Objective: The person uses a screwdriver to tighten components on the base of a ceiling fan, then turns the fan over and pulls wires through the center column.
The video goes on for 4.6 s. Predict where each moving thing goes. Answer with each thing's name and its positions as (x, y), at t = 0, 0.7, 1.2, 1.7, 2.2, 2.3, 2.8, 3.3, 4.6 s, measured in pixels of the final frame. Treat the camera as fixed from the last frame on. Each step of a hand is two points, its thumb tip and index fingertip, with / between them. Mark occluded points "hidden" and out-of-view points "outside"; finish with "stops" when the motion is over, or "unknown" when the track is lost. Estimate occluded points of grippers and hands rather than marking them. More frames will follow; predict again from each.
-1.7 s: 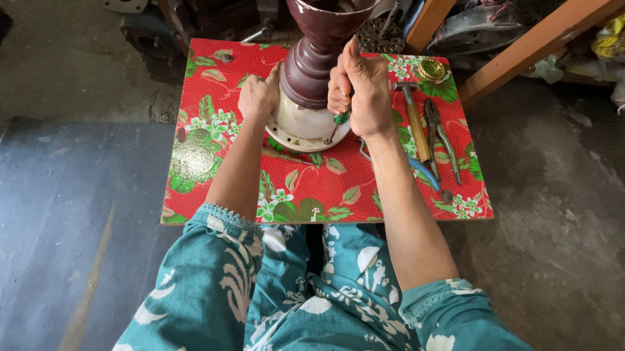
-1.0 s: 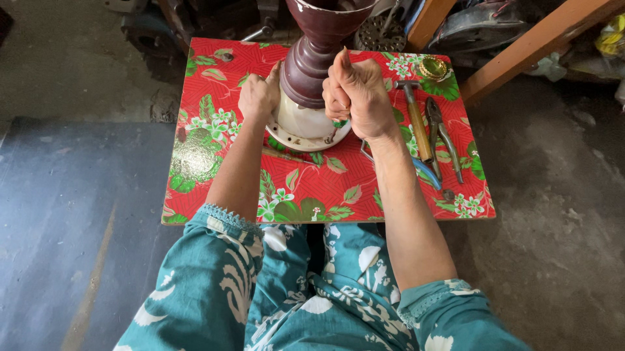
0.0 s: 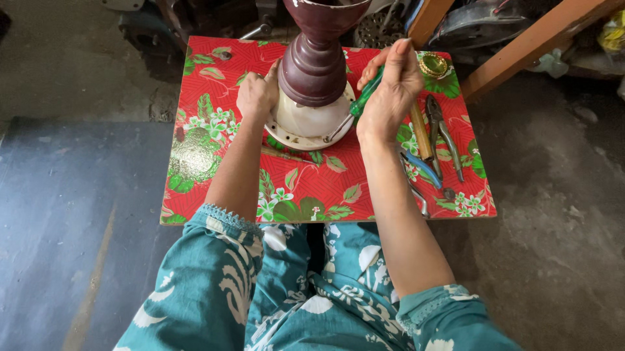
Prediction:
green-handled screwdriver: (358, 105) (344, 112) (341, 117) (357, 102) (345, 108) (340, 111) (341, 112) (351, 106) (342, 110)
right hand: (408, 42)/(382, 63) (364, 42)/(358, 83) (333, 64)/(349, 97) (379, 53)/(379, 54) (378, 48)/(359, 70) (373, 46)/(356, 70) (368, 48)/(348, 86) (383, 50)/(359, 71) (345, 48)/(352, 85)

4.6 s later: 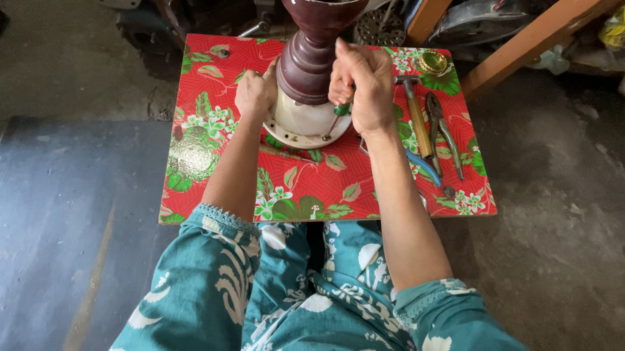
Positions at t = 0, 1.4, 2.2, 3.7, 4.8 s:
right hand: (345, 45)/(353, 83) (375, 42)/(353, 67) (337, 49)/(327, 77) (350, 53)/(337, 71) (337, 58)/(340, 80)

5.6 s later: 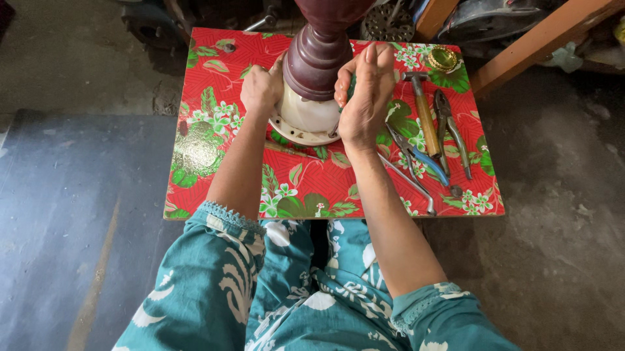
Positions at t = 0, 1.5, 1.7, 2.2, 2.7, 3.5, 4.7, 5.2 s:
right hand: (374, 51)/(360, 68) (374, 58)/(350, 69) (358, 55)/(362, 64) (367, 54)/(366, 63) (370, 59)/(353, 67) (364, 61)/(367, 71) (367, 57)/(344, 59) (348, 60)/(357, 68)

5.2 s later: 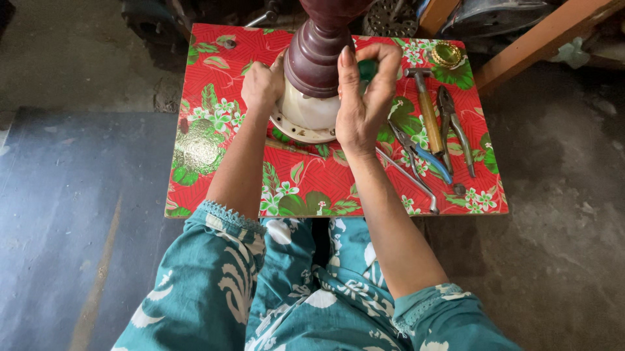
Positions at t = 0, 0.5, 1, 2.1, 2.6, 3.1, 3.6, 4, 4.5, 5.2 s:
right hand: (349, 55)/(359, 64) (379, 62)/(368, 62) (381, 52)/(360, 40) (363, 59)/(346, 57) (344, 68)/(354, 67) (370, 56)/(355, 61) (369, 51)/(348, 53) (385, 53)/(369, 51) (338, 59)/(356, 61) (354, 69)/(374, 52)

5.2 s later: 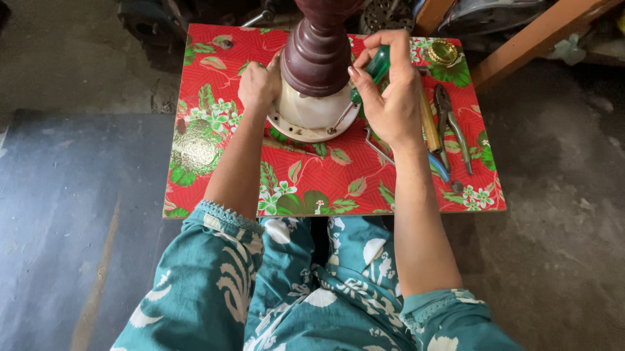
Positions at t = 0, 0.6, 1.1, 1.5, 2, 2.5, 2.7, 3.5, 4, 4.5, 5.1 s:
left hand: (278, 54)/(260, 72) (277, 54)/(260, 72) (272, 60)/(248, 60) (319, 119)/(289, 84) (340, 131)/(324, 90) (341, 133)/(322, 98) (340, 132)/(318, 94) (340, 130)/(310, 93) stops
right hand: (349, 66)/(369, 48) (346, 70)/(353, 35) (336, 60)/(346, 39) (345, 75)/(342, 34) (332, 74)/(354, 37) (344, 71)/(337, 48) (341, 73)/(346, 40) (333, 66)/(368, 35) (342, 75)/(349, 41) (334, 53)/(372, 43) (338, 52)/(361, 26)

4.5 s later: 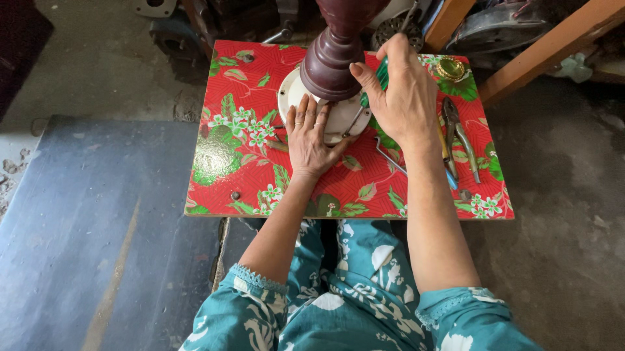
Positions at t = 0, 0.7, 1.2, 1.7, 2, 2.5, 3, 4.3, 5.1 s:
right hand: (352, 64)/(386, 56) (355, 63)/(377, 41) (342, 69)/(378, 48) (362, 87)/(369, 69) (365, 65)/(397, 58) (352, 80)/(384, 46) (359, 90)/(365, 67) (357, 73)/(390, 50) (360, 73)/(392, 54)

